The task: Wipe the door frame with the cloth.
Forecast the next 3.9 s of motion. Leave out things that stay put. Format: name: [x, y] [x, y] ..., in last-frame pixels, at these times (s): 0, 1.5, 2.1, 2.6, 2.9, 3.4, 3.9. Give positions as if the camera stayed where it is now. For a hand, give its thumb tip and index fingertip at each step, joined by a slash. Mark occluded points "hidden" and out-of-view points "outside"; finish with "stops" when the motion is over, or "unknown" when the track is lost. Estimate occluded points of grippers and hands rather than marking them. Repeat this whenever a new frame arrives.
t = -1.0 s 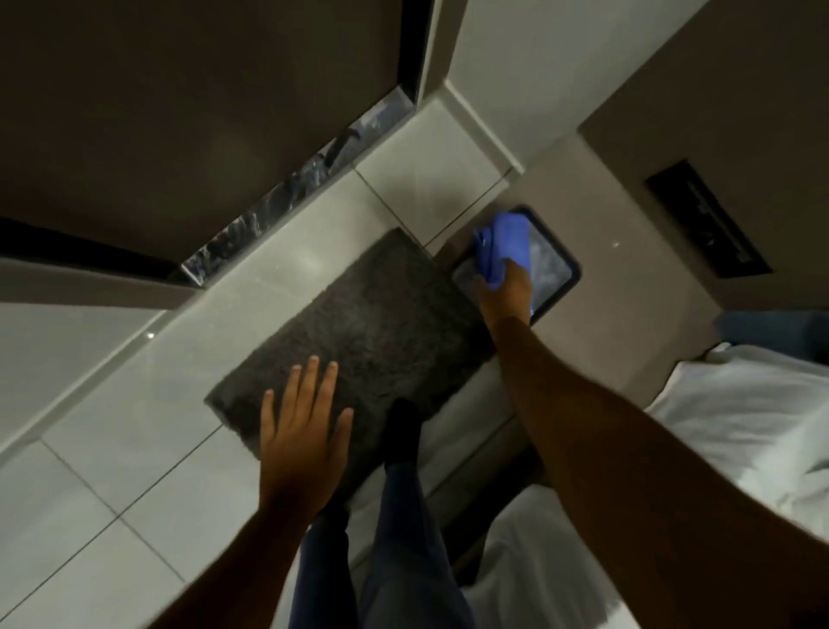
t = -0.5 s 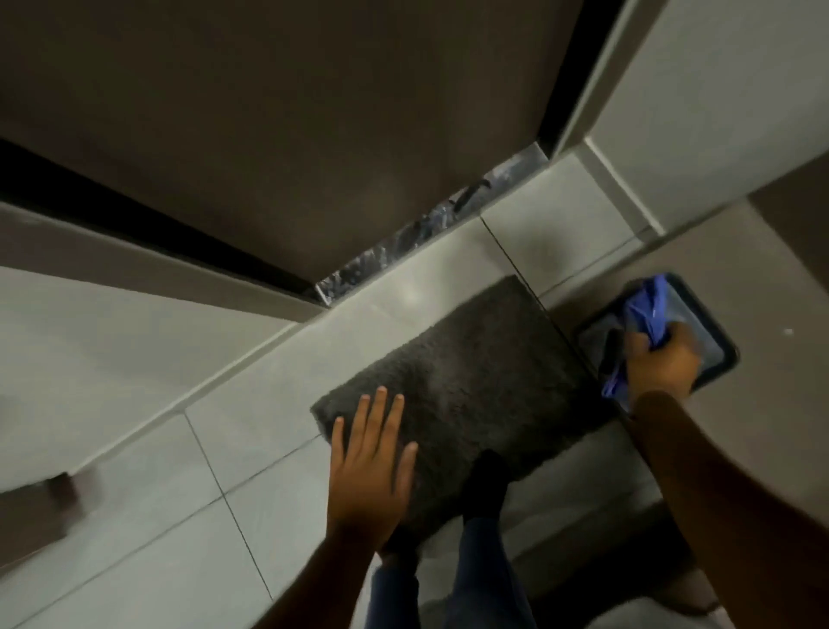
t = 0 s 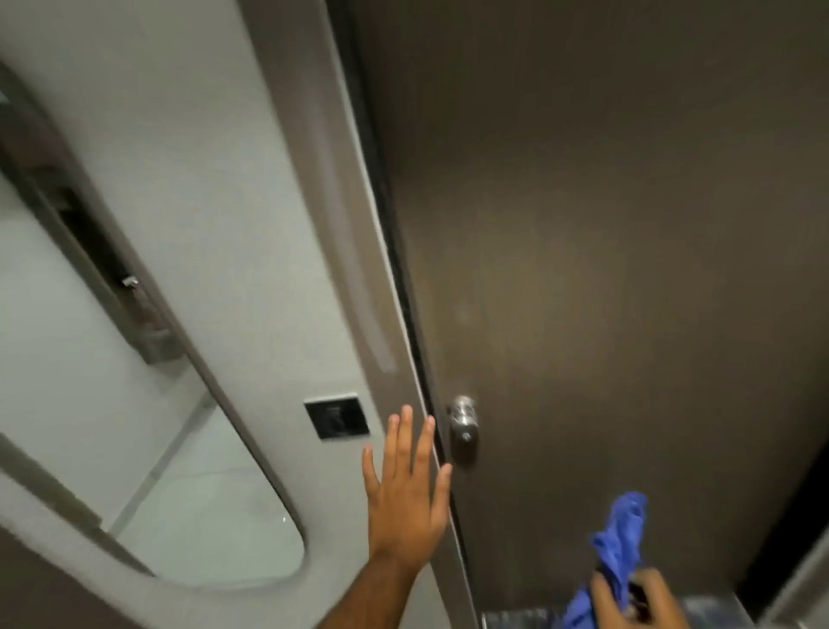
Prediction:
blue cloth: [614, 555] [360, 324] outside outside outside [335, 265] [395, 425]
left hand: [442, 461]/[423, 413] [266, 181]/[240, 128] [269, 188]/[233, 130] [269, 192]/[236, 133] [270, 191]/[237, 133] [264, 184]/[244, 133] [261, 188]/[237, 137]
right hand: [583, 509]/[605, 555] [358, 360]/[348, 311] outside outside outside [361, 287]/[326, 252] [419, 425]/[390, 427]

